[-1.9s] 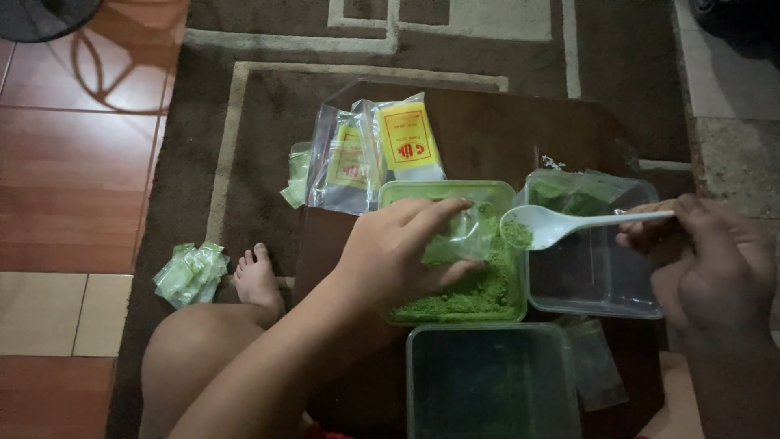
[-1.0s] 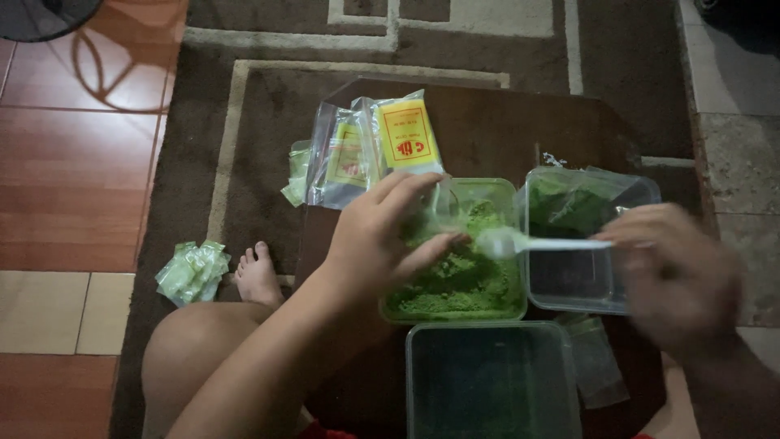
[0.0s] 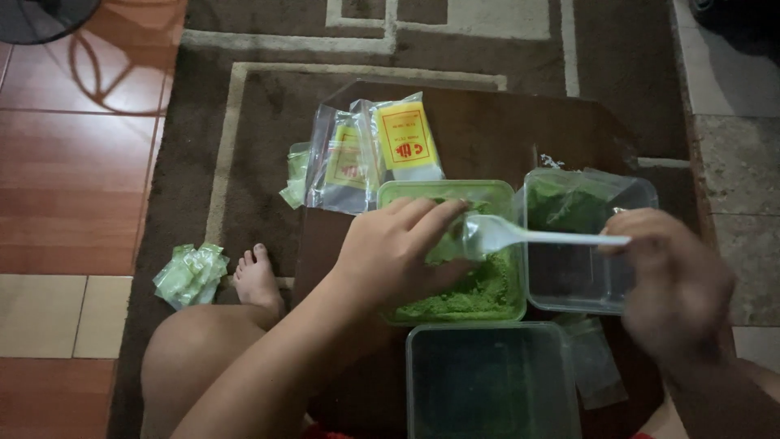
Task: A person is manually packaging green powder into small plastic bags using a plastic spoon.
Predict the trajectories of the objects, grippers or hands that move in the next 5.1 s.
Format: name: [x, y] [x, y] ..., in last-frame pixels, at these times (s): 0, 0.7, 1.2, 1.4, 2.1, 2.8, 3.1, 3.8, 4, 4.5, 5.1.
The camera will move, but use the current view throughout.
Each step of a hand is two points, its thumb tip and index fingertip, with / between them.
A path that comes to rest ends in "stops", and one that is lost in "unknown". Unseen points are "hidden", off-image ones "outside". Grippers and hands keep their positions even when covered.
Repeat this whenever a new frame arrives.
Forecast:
white plastic spoon: [542, 237] [517, 264] [570, 230] [564, 226] [590, 223] [524, 221] [504, 236] [512, 205] [487, 219] [487, 225] [478, 247]
small clear plastic bag: [452, 239] [424, 208] [438, 219] [445, 232] [429, 212] [388, 171] [378, 170] stops
left hand: [468, 255]/[464, 201] [450, 224]/[424, 175] [453, 235]/[441, 183] [465, 244]/[452, 196] [452, 235]/[441, 174] [402, 189]/[397, 137] [394, 188]/[385, 138] stops
right hand: [642, 241]/[610, 255] [569, 249]/[565, 262] [678, 205]/[646, 215] [677, 211]/[649, 224] [702, 248]/[684, 241] [599, 221]/[591, 227] [561, 225]/[559, 228] [565, 218]/[569, 215] [539, 231]/[533, 231] [540, 242]/[536, 241] [528, 276]/[526, 267]

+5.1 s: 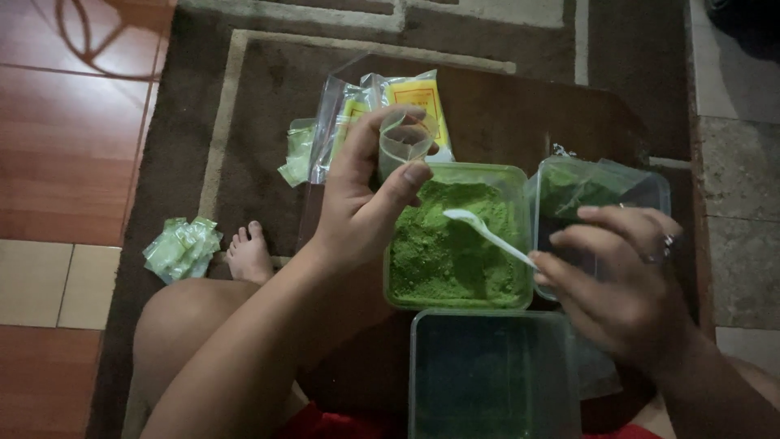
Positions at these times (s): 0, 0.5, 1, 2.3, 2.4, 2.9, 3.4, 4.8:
white plastic spoon: [492, 238] [495, 244] [497, 267] [467, 249] [458, 257] [515, 202] [512, 246] [474, 272]
right hand: [542, 270]/[542, 261] [558, 250]/[555, 251] [561, 266]/[557, 264] [531, 238]/[523, 243] [516, 244]/[509, 250] [575, 210]/[582, 222] [574, 267]/[573, 271] [514, 302]/[512, 298]

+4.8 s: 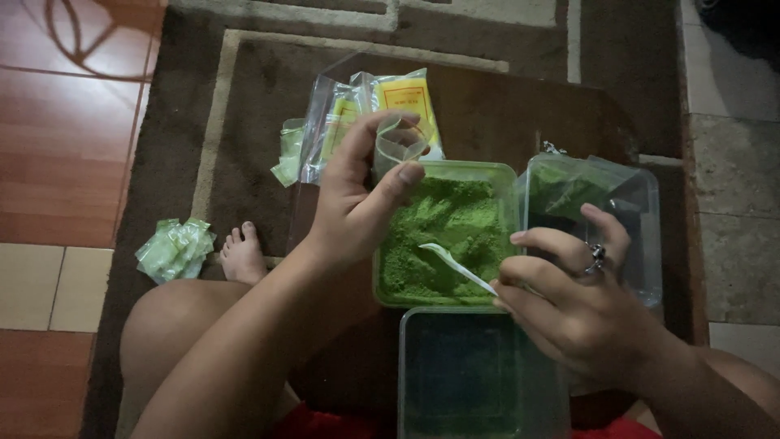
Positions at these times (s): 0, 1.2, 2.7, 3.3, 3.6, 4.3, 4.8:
white plastic spoon: [463, 270] [464, 247] [533, 218] [545, 213] [536, 212] [551, 212] [546, 211]
small clear plastic bag: [399, 146] [396, 145] [403, 149] [398, 140] [420, 172] [426, 170] [456, 209]
left hand: [416, 169]/[412, 119] [413, 166]/[409, 116] [420, 164]/[414, 116] [417, 159]/[409, 110] [438, 205]/[433, 136] [444, 195]/[433, 140] [471, 229]/[467, 173]
right hand: [503, 299]/[501, 294] [511, 250]/[500, 252] [616, 200]/[608, 217] [627, 190]/[609, 197] [612, 200]/[608, 210] [649, 194]/[633, 223] [641, 208]/[623, 237]

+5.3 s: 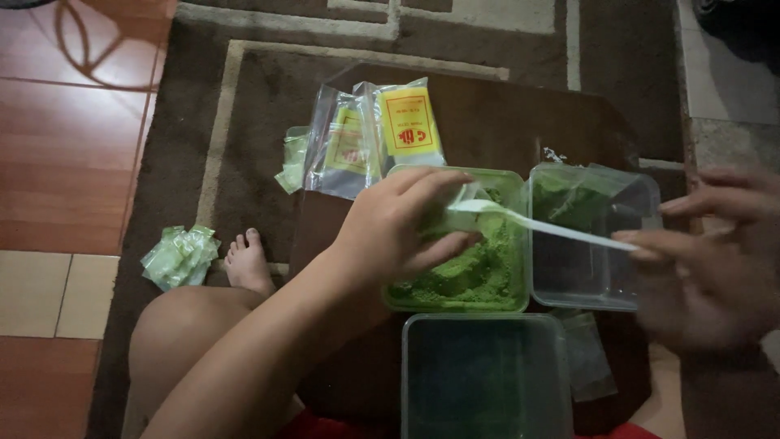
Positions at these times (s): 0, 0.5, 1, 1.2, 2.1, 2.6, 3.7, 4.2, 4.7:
white plastic spoon: [540, 226] [553, 236] [548, 221] [570, 210] [596, 209] [535, 229] [600, 204] [552, 220] [563, 206]
small clear plastic bag: [448, 211] [405, 150] [425, 170] [437, 191] [438, 180] [408, 152] [430, 184] [427, 172] [463, 217]
left hand: [472, 234]/[467, 176] [426, 177]/[423, 126] [447, 201]/[437, 144] [462, 215]/[452, 160] [450, 201]/[454, 154] [431, 180]/[413, 132] [457, 208]/[451, 145] [454, 206]/[440, 135] [471, 239]/[472, 180]
right hand: [633, 239]/[633, 247] [632, 238]/[637, 247] [640, 205]/[632, 223] [676, 198]/[668, 200] [707, 228]/[700, 220] [610, 211]/[604, 221] [717, 220]/[707, 211] [640, 206]/[633, 219] [661, 208]/[654, 222]

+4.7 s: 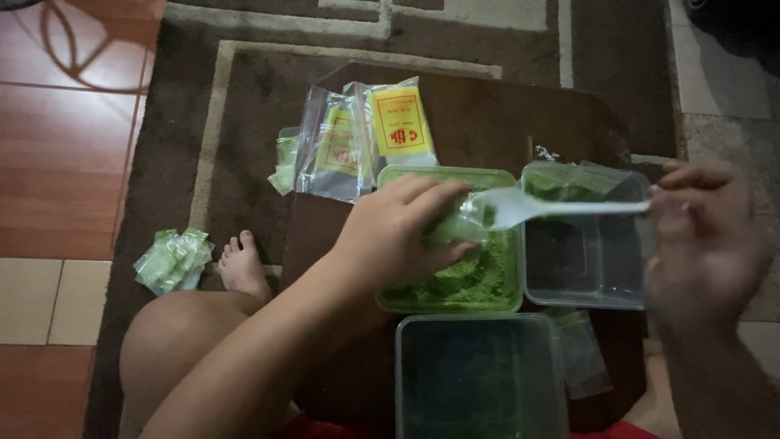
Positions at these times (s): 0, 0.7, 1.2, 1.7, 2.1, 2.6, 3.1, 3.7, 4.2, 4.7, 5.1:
white plastic spoon: [558, 207] [528, 240] [572, 209] [513, 252] [564, 245] [568, 222] [520, 255] [516, 248] [582, 209] [541, 254] [515, 237]
small clear plastic bag: [458, 219] [418, 173] [442, 197] [455, 217] [437, 188] [442, 199] [454, 233] [399, 173] [449, 211] [458, 225] [429, 182]
left hand: [467, 241]/[467, 182] [445, 200]/[438, 149] [461, 222]/[454, 158] [466, 243]/[469, 186] [460, 219]/[452, 152] [458, 227]/[452, 164] [465, 255]/[475, 199] [383, 165]/[404, 123] [466, 237]/[464, 179] [478, 245]/[476, 188] [451, 215]/[440, 153]
right hand: [655, 209]/[648, 223] [599, 229]/[605, 239] [670, 190]/[657, 196] [587, 284]/[596, 266] [652, 243]/[644, 251] [663, 197]/[651, 205] [598, 281]/[609, 267] [573, 230]/[571, 236] [689, 190]/[676, 188] [634, 298]/[636, 271] [578, 231]/[586, 240]

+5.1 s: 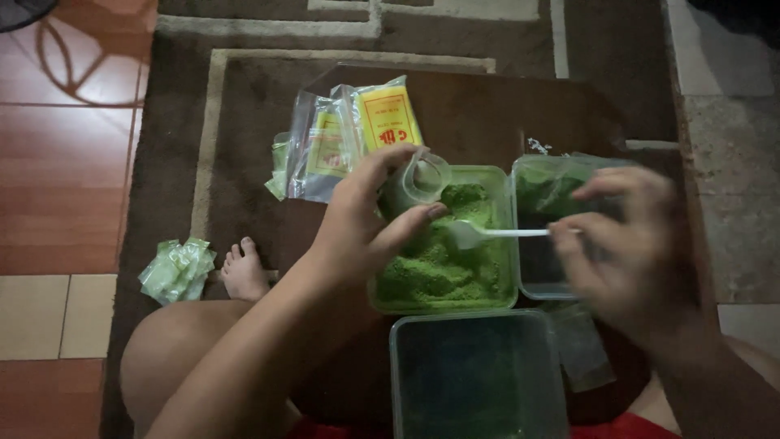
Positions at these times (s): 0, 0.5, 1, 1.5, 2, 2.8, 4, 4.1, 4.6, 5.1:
white plastic spoon: [506, 233] [559, 205] [508, 243] [524, 241] [561, 209] [531, 229] [555, 228] [574, 223] [526, 230] [533, 217]
small clear plastic bag: [413, 182] [429, 200] [444, 223] [426, 191] [424, 199] [413, 185] [432, 214] [430, 201] [428, 200] [436, 223]
left hand: [437, 214]/[422, 153] [449, 227]/[438, 163] [462, 248]/[460, 184] [445, 220]/[432, 157] [445, 221]/[429, 166] [438, 213]/[423, 159] [451, 234]/[447, 175] [450, 225]/[441, 166] [444, 223]/[434, 163] [459, 244]/[451, 184]
right hand: [568, 224]/[577, 233] [665, 187]/[650, 198] [575, 261]/[589, 263] [593, 225]/[597, 234] [664, 187]/[655, 202] [604, 215]/[609, 230] [666, 260]/[656, 246] [700, 234]/[680, 235] [611, 207]/[602, 227] [632, 221]/[624, 232]

